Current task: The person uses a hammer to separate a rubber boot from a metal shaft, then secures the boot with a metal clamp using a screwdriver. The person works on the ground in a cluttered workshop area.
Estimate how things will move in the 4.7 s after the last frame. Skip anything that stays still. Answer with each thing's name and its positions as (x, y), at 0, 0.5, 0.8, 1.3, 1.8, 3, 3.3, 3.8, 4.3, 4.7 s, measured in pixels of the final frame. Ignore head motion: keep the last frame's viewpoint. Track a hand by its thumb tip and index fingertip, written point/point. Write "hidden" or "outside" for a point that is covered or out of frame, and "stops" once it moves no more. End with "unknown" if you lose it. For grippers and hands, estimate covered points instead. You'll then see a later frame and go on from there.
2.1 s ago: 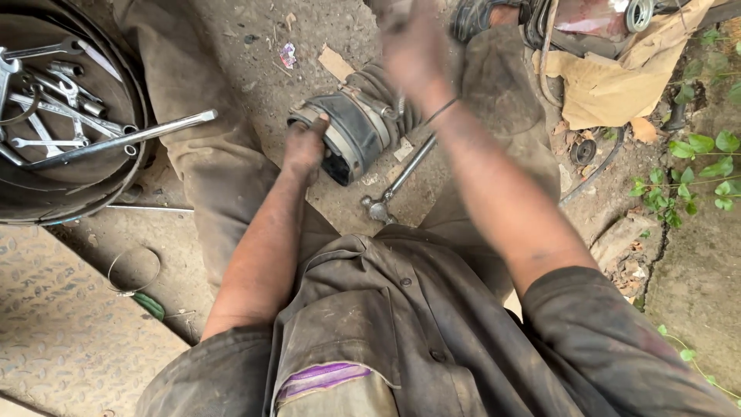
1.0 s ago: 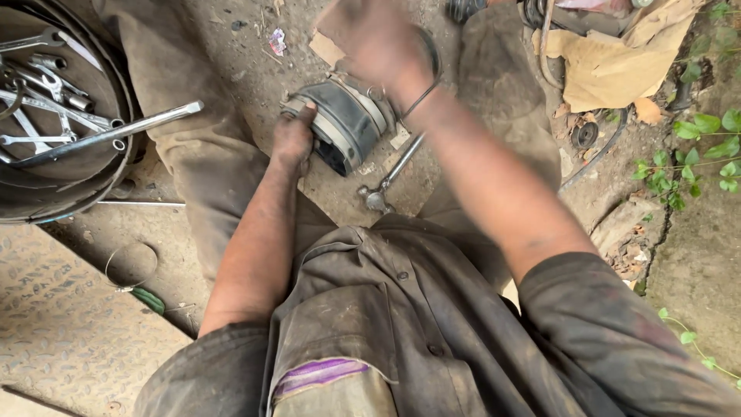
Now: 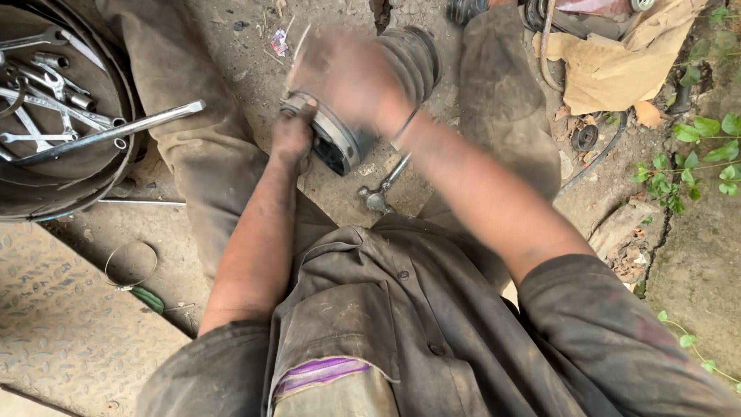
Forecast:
ribbed rubber boot with housing: (365, 98) (363, 101) (359, 107) (367, 98) (378, 82) (365, 93) (365, 103) stops
L-shaped socket wrench: (393, 97) (403, 94) (402, 89) (402, 80) (299, 130) (333, 144) (397, 116) (377, 103) (406, 133) (450, 129)
left hand: (313, 97)/(317, 98) (321, 104)/(319, 101) (316, 103)/(323, 111) (319, 104)/(324, 108) (308, 102)/(318, 109) (317, 100)/(312, 117) (321, 104)/(317, 111) (319, 105)/(313, 115) (314, 106)/(315, 115) (315, 110)/(315, 123)
right hand: (316, 70)/(316, 54) (426, 84)/(427, 97) (336, 60)/(333, 49) (428, 94)/(427, 88) (338, 123)/(339, 123) (378, 134)/(362, 126) (380, 190)/(370, 188) (371, 112)/(376, 91) (403, 133)/(410, 120) (359, 95)/(364, 98)

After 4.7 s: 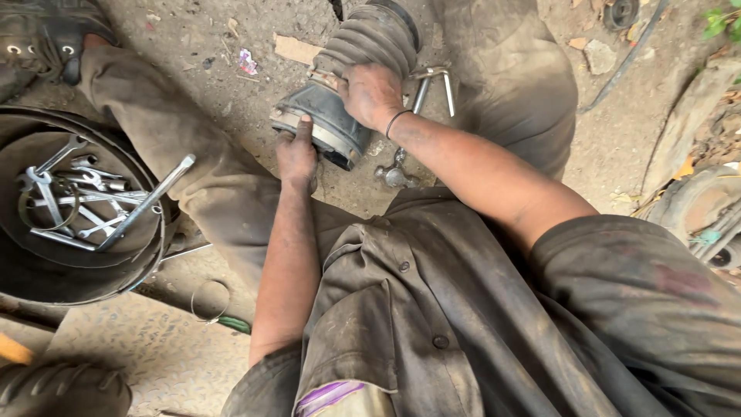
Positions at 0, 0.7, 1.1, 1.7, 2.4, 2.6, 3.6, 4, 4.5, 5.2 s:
ribbed rubber boot with housing: (345, 83) (344, 86) (344, 86) (359, 90) (349, 68) (351, 75) (358, 82) (355, 89) (356, 88) (353, 80)
metal band clamp with bolt: (328, 81) (323, 82) (319, 82) hidden hidden hidden (322, 90) (316, 92) (324, 85) (323, 83)
left hand: (304, 113)/(310, 124) (307, 114)/(314, 127) (310, 114)/(311, 124) (316, 91)/(316, 92) (315, 90)/(306, 85) (315, 90)/(311, 84) (315, 95)/(315, 102) (313, 95)/(317, 100) (312, 95)/(315, 102) (309, 90)/(308, 94)
right hand: (336, 82)/(344, 82) (342, 83)/(343, 70) (339, 80)/(343, 74) (339, 76)/(348, 62) (332, 66)/(337, 44) (335, 60)/(343, 43) (343, 70)/(346, 56) (339, 72)/(345, 58) (340, 71)/(346, 61) (338, 68)/(342, 52)

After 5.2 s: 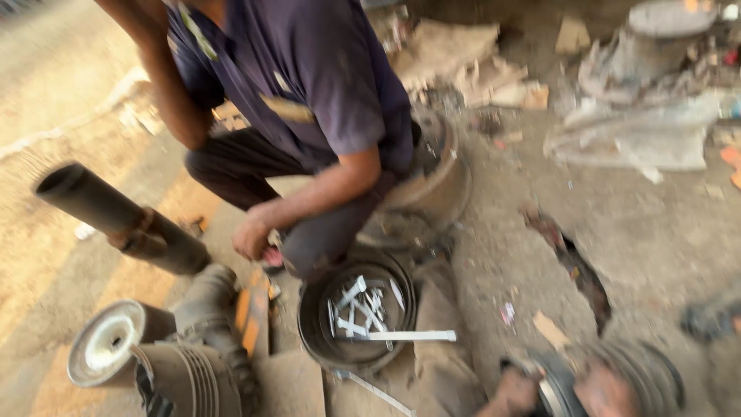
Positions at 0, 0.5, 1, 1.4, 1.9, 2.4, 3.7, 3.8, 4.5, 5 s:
ribbed rubber boot with housing: (591, 380) (590, 381) (592, 372) (591, 392) (573, 381) (574, 383) (576, 380) (576, 379) (577, 359) (595, 385)
metal band clamp with bolt: (575, 361) (576, 360) (574, 358) (571, 361) (566, 365) (577, 385) (572, 379) (572, 378) (537, 351) (539, 362)
left hand: (548, 358)/(540, 362) (548, 364)/(541, 369) (550, 361)/(535, 364) (547, 373)/(534, 371) (528, 370)/(525, 385) (530, 373)/(522, 392) (540, 382)/(536, 386) (538, 376)/(535, 381) (494, 342)/(513, 348) (503, 369)/(523, 377)
right hand: (576, 364)/(585, 356) (578, 369)/(585, 357) (576, 359)/(578, 351) (582, 357)/(583, 360) (587, 375)/(562, 355) (594, 373)/(555, 365) outside/(600, 408) outside outside/(607, 414) outside/(618, 411)

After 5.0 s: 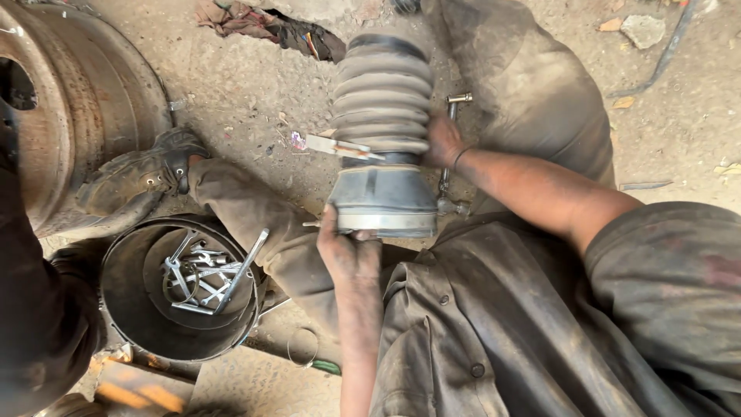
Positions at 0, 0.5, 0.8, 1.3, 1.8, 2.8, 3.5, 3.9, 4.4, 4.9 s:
ribbed rubber boot with housing: (384, 139) (372, 164) (368, 157) (358, 170) (360, 179) stops
metal band clamp with bolt: (353, 149) (348, 24) (380, 43) (383, 135) (368, 188) (390, 245) (394, 244) (393, 249) stops
left hand: (325, 206)/(341, 194) (331, 201)/(338, 196) (343, 167)/(350, 169) (318, 208)/(320, 198) (337, 222)/(296, 211) (377, 235)/(373, 208) (401, 230)/(381, 204) (380, 219)/(380, 213) stops
right hand: (413, 149)/(417, 125) (413, 32)/(418, 15) (423, 69)/(417, 34) (410, 134)/(423, 131) (397, 176)/(416, 181) (395, 228)/(408, 218) (400, 239)/(403, 228) (410, 209)/(398, 203) (405, 198)/(398, 201) (400, 210)/(393, 203)

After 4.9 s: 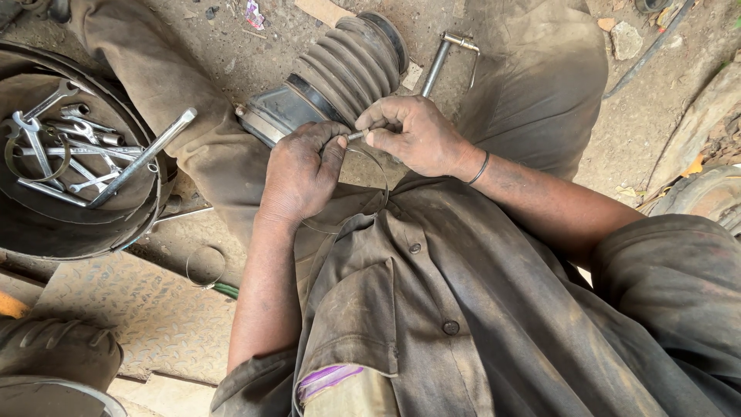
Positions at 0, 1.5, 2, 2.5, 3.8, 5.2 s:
metal band clamp with bolt: (345, 181) hidden hidden (375, 118) (359, 155) (357, 161)

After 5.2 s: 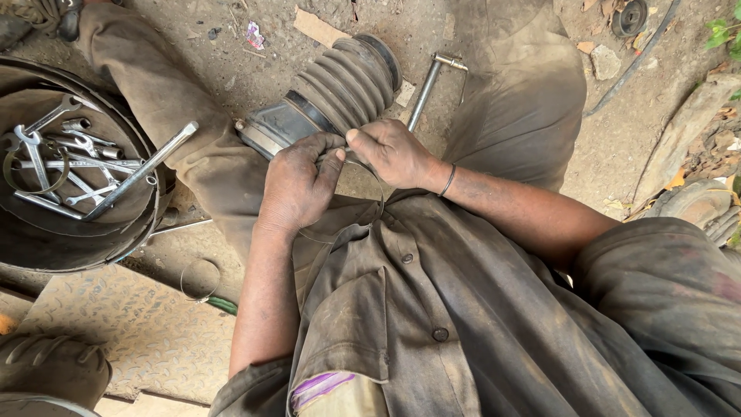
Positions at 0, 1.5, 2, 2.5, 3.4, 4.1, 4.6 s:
ribbed rubber boot with housing: (324, 98) (330, 105) (322, 92) (308, 55) (327, 80) (332, 71) (336, 68)
screwdriver: hidden hidden hidden hidden hidden outside (386, 112)
left hand: (343, 152)/(341, 142) (312, 155)/(286, 141) (316, 154)/(288, 137) (304, 150)/(284, 92) (327, 165)/(305, 117) (374, 148)/(317, 111) (336, 126)/(336, 137)
right hand: (347, 136)/(369, 161) (387, 84)/(400, 67) (358, 9)/(370, 4) unknown

